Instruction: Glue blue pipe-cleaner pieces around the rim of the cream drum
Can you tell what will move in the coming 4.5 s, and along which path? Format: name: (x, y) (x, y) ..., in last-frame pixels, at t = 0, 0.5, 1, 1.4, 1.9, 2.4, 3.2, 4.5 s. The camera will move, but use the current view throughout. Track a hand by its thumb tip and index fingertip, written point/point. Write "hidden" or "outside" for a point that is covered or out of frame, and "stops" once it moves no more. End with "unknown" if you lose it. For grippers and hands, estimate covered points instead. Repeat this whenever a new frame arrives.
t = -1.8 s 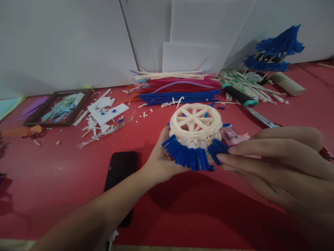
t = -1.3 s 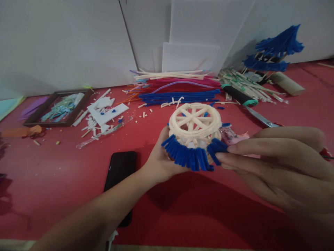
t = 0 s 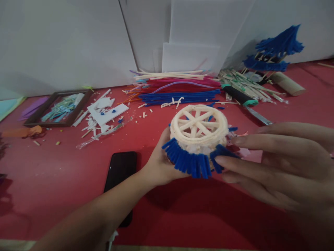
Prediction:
cream pipe-cleaner drum with blue fringe: (198, 138) (201, 140) (206, 144) (209, 145) (165, 120) (167, 122) hidden (183, 136)
short blue pipe-cleaner piece: (226, 152) (226, 152) (232, 159) (229, 159) hidden hidden hidden hidden
short blue pipe-cleaner piece: hidden hidden hidden hidden hidden hidden (188, 153) (210, 147)
left hand: (200, 179)/(185, 124) (202, 182)/(186, 128) (203, 185)/(190, 137) (206, 185)/(191, 141) (188, 142)/(162, 121) (186, 144)/(160, 126) unknown
right hand: (221, 162)/(220, 159) (227, 166)/(222, 159) (248, 176)/(228, 166) (239, 167)/(223, 163) (220, 157)/(216, 158) (208, 162)/(203, 170) (189, 154)/(188, 154) (216, 151)/(208, 153)

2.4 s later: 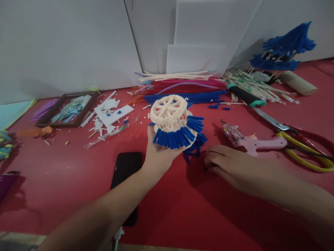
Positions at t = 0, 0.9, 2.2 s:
cream pipe-cleaner drum with blue fringe: (172, 123) hidden (188, 136)
short blue pipe-cleaner piece: hidden (193, 154) (216, 148)
right hand: (214, 163)/(208, 171) (194, 155)/(193, 155) (223, 152)/(215, 154)

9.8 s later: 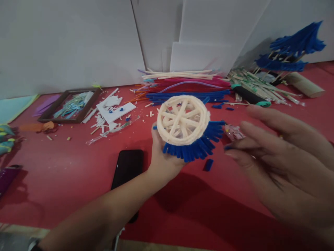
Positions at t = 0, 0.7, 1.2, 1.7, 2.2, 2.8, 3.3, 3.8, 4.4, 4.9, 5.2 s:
cream pipe-cleaner drum with blue fringe: (184, 128) (183, 125) (196, 131) (198, 131) (200, 134) (203, 136) (203, 136) (205, 138) (210, 139) stops
short blue pipe-cleaner piece: (228, 148) (238, 139) (226, 148) (218, 149) (222, 157) (222, 158) (221, 159) hidden hidden hidden hidden
left hand: (204, 158)/(171, 123) (200, 150)/(170, 122) (218, 167)/(177, 125) (218, 167)/(179, 125) (209, 168)/(186, 126) (213, 174)/(187, 128) (212, 173)/(188, 130) (218, 180)/(191, 128) (212, 175)/(191, 130) (211, 176)/(192, 131) (209, 174)/(191, 129)
right hand: (231, 151)/(235, 127) (237, 142)/(233, 128) (236, 154)/(228, 151) (228, 154)/(220, 149) (250, 189)/(250, 178) (236, 160)/(232, 164) (235, 161)/(231, 164) unknown

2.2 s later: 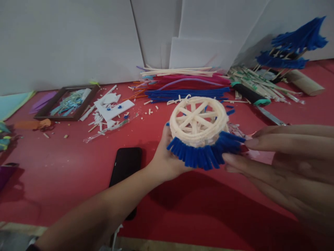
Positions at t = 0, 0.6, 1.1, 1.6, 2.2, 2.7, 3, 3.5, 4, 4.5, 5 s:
cream pipe-cleaner drum with blue fringe: (199, 132) (202, 133) (202, 134) (204, 135) (208, 137) (208, 138) (207, 137) (212, 140) (196, 126) (205, 123) (200, 123)
left hand: (207, 166)/(184, 123) (211, 172)/(185, 126) (210, 171)/(187, 128) (216, 178)/(190, 125) (210, 173)/(189, 127) (209, 174)/(190, 129) (207, 172)/(190, 127) (212, 177)/(193, 129) (201, 150)/(181, 118) (194, 149)/(185, 126) (205, 154)/(199, 127)
right hand: (248, 187)/(248, 176) (234, 158)/(231, 161) (234, 159)/(230, 161) unknown

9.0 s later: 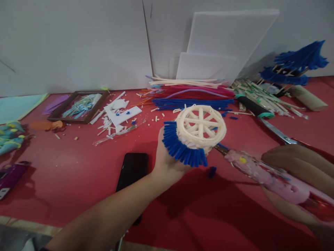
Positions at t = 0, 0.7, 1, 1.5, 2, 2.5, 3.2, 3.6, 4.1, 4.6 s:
cream pipe-cleaner drum with blue fringe: (197, 133) (196, 133) (195, 133) (195, 134) (198, 135) (196, 135) (171, 123) (170, 122) (173, 122) (174, 122)
pink hot glue gun: (274, 179) (274, 179) (274, 179) (271, 191) (267, 189) (268, 191) (247, 158) (242, 150) (259, 152) (259, 152)
pile of cut blue pipe-cleaner pieces: hidden hidden hidden hidden hidden hidden (200, 148) (200, 148) (199, 151) (203, 166)
left hand: (179, 121)/(198, 109) (178, 119)/(195, 112) (177, 123)/(190, 115) (182, 128)/(182, 118) (175, 128)/(175, 117) (194, 134)/(183, 113) (198, 134)/(179, 117) (195, 137)/(180, 124) (199, 137)/(183, 123) (199, 137)/(184, 125)
right hand: (266, 178)/(261, 171) (265, 180)/(266, 176) (265, 178)/(264, 176) (274, 183)/(253, 174) (268, 180)/(253, 176) (267, 185)/(254, 179) unknown

